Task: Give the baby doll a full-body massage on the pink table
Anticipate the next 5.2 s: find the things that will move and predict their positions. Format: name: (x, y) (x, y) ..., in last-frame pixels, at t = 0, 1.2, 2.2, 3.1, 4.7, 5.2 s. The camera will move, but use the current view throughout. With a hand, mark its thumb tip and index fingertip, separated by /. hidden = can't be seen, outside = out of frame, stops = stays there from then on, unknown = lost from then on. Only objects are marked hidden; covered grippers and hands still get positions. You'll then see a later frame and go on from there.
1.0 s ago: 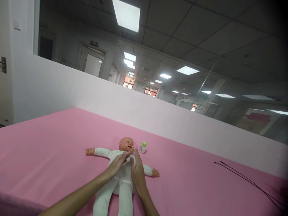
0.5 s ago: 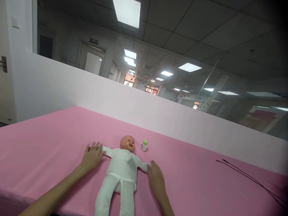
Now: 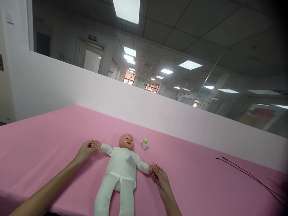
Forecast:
left hand: (100, 147)/(99, 144) (117, 140)/(112, 142) (118, 139)/(112, 142) (121, 138)/(114, 143) (113, 158)/(113, 158) (107, 138)/(103, 142)
right hand: (152, 165)/(153, 166) (142, 150)/(140, 151) (137, 150)/(139, 153) (134, 148)/(137, 152) (138, 165)/(136, 160) (147, 150)/(147, 155)

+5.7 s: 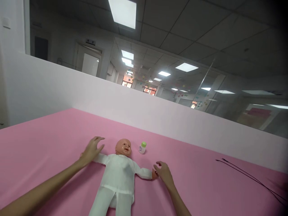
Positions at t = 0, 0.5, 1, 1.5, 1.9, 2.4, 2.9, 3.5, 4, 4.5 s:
left hand: (100, 145)/(101, 141) (141, 137)/(145, 144) (143, 141)/(151, 147) (129, 160)/(134, 154) (124, 171)/(120, 157) (119, 181)/(117, 165) (117, 167)/(113, 155) (122, 167)/(117, 155) (119, 180)/(117, 165) (112, 174)/(109, 162)
right hand: (154, 165)/(155, 165) (148, 153)/(145, 143) (141, 150)/(141, 142) (129, 156)/(133, 146) (120, 169)/(122, 158) (123, 178)/(128, 166) (126, 166)/(130, 159) (123, 165)/(126, 157) (119, 179)/(122, 166) (124, 171)/(130, 162)

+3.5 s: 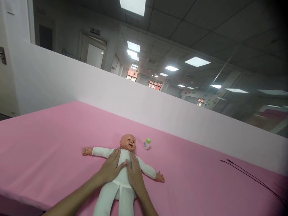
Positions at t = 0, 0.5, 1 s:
left hand: (126, 162)/(121, 150) (124, 174)/(122, 159) (117, 168)/(113, 156)
right hand: (127, 160)/(131, 152) (124, 173)/(126, 160) (129, 166)/(134, 158)

